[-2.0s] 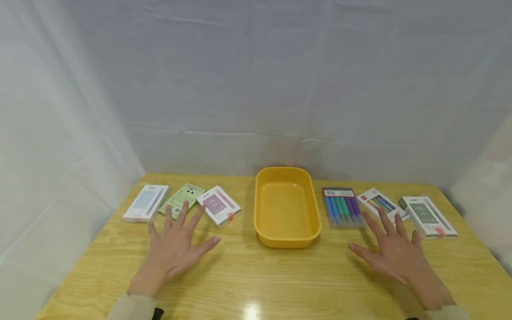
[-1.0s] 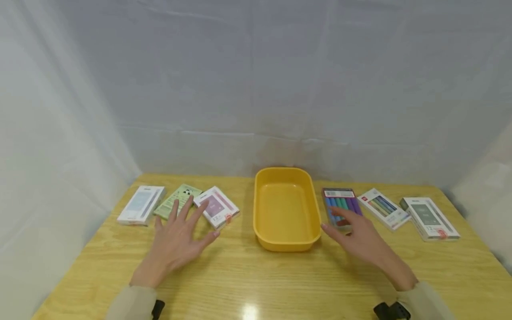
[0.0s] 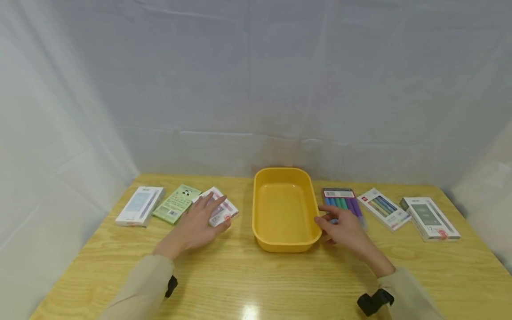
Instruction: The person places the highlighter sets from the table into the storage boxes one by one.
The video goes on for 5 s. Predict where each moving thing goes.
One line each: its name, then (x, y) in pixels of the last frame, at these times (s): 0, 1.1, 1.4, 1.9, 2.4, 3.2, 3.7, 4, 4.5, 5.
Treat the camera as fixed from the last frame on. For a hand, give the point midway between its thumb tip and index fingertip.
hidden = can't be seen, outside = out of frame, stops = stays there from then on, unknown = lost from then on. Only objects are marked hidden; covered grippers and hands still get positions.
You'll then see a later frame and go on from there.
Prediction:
white and purple highlighter box: (217, 207) (212, 223) (212, 223) (212, 223) (211, 224) (211, 222) (214, 214) (218, 210) (228, 206) (236, 206)
left hand: (222, 206) (219, 221) (214, 218) (216, 220) (215, 220) (214, 218) (219, 212) (222, 211) (231, 210) (237, 211)

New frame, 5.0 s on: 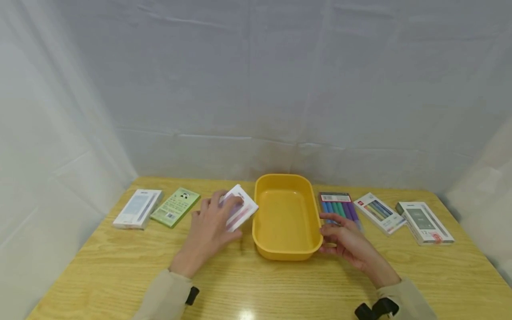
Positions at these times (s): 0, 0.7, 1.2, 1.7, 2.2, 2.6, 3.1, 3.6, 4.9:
white and purple highlighter box: (234, 209) (255, 206) (267, 207) (279, 207) (286, 214) (289, 220) (290, 223) (288, 226) (286, 230)
left hand: (235, 213) (254, 213) (264, 214) (276, 215) (282, 221) (287, 226) (290, 229) (289, 232) (288, 234)

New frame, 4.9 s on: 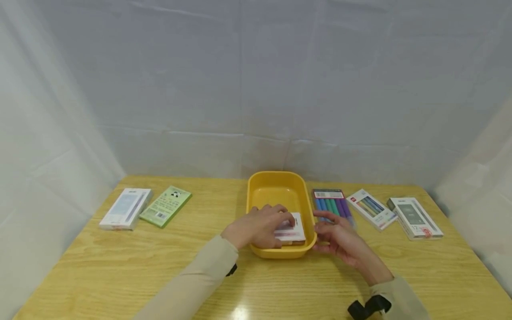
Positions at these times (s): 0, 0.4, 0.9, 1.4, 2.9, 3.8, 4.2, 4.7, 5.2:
left hand: (281, 232) (279, 220) (269, 208) (252, 203) (217, 197) (198, 195) (192, 196) (184, 198) (180, 202)

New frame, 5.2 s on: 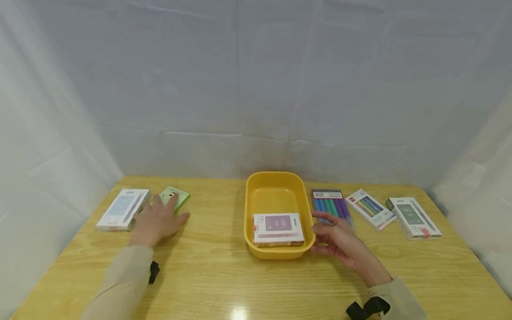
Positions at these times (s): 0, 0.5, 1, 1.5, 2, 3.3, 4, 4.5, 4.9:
green panda highlighter box: (165, 206) (169, 210) (171, 210) (171, 208) (180, 201) (214, 190) (232, 186) (243, 183) (250, 182)
left hand: (179, 202) (182, 205) (182, 206) (183, 205) (188, 198) (217, 192) (233, 190) (242, 188) (248, 187)

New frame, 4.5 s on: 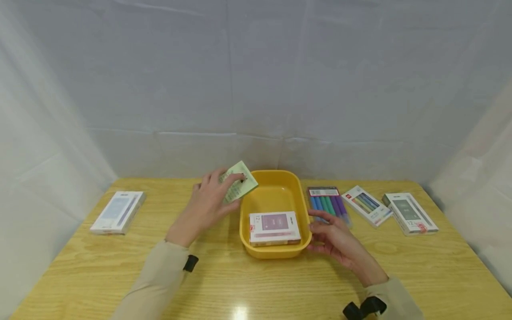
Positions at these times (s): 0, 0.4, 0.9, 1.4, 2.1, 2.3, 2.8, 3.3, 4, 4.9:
green panda highlighter box: (235, 183) (243, 182) (251, 180) (259, 180) (265, 185) (267, 186) (271, 189) (271, 191) (270, 197) (273, 199)
left hand: (237, 188) (243, 187) (252, 184) (259, 185) (267, 192) (269, 192) (273, 195) (273, 195) (275, 200) (275, 200)

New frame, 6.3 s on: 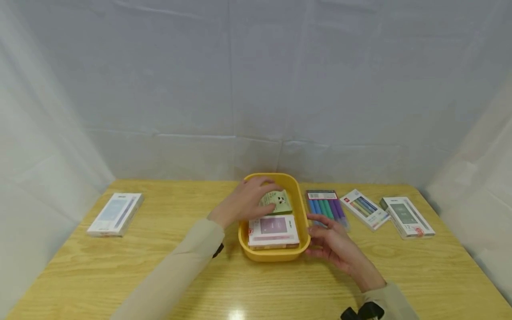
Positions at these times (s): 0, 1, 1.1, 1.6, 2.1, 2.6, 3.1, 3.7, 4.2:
left hand: (272, 196) (256, 201) (254, 201) (239, 199) (225, 198) (210, 198) (196, 197) (174, 196) (156, 194)

